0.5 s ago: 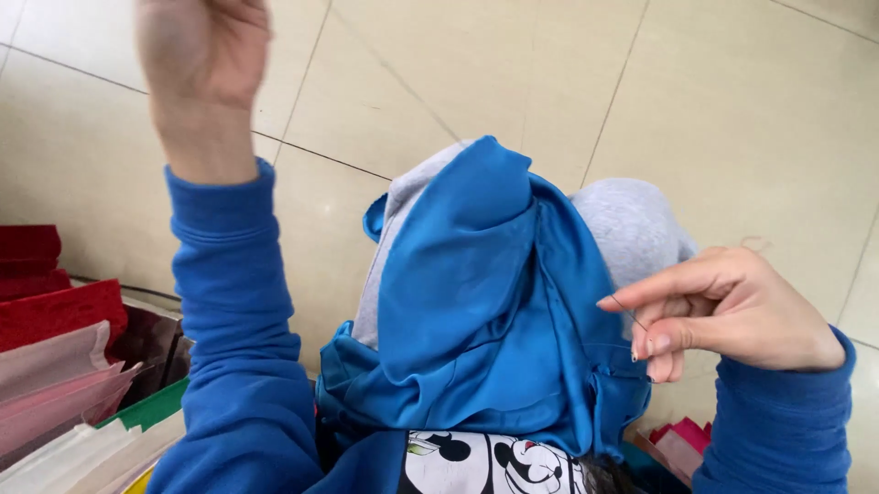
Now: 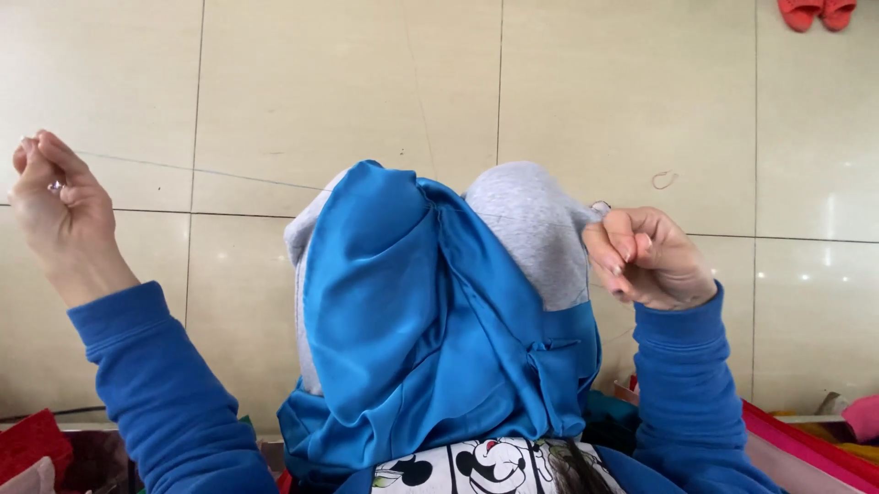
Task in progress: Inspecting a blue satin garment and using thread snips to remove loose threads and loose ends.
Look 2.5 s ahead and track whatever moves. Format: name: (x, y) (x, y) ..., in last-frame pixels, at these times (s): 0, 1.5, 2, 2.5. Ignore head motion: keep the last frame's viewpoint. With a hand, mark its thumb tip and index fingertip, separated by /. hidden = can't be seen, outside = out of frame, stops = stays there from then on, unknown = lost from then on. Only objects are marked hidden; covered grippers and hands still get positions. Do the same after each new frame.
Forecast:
thin blue sewing thread: (295, 185) (448, 201) (556, 245) (532, 219)
left hand: (30, 147)/(22, 150) (557, 248)/(585, 222) (523, 257)/(545, 255) (497, 202)/(498, 199)
right hand: (642, 244)/(632, 257) (623, 261)/(614, 263) (567, 215)/(566, 224) (547, 248)/(587, 278)

